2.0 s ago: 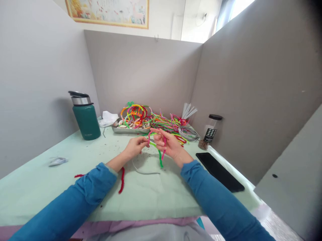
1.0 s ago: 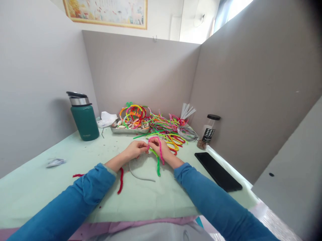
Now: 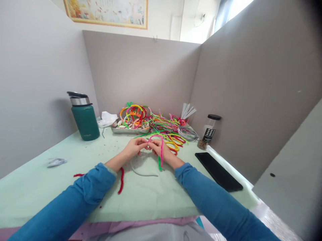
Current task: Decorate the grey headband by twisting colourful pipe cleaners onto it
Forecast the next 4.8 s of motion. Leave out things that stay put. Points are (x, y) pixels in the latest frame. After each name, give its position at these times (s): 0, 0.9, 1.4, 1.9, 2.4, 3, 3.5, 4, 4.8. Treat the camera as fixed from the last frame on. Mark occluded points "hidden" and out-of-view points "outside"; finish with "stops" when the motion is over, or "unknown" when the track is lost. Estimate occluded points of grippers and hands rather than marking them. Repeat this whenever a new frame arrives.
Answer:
pink pipe cleaner: (159, 137) (158, 134) (159, 133) (160, 133) (161, 133) (160, 131) (159, 129) (156, 127) (153, 132)

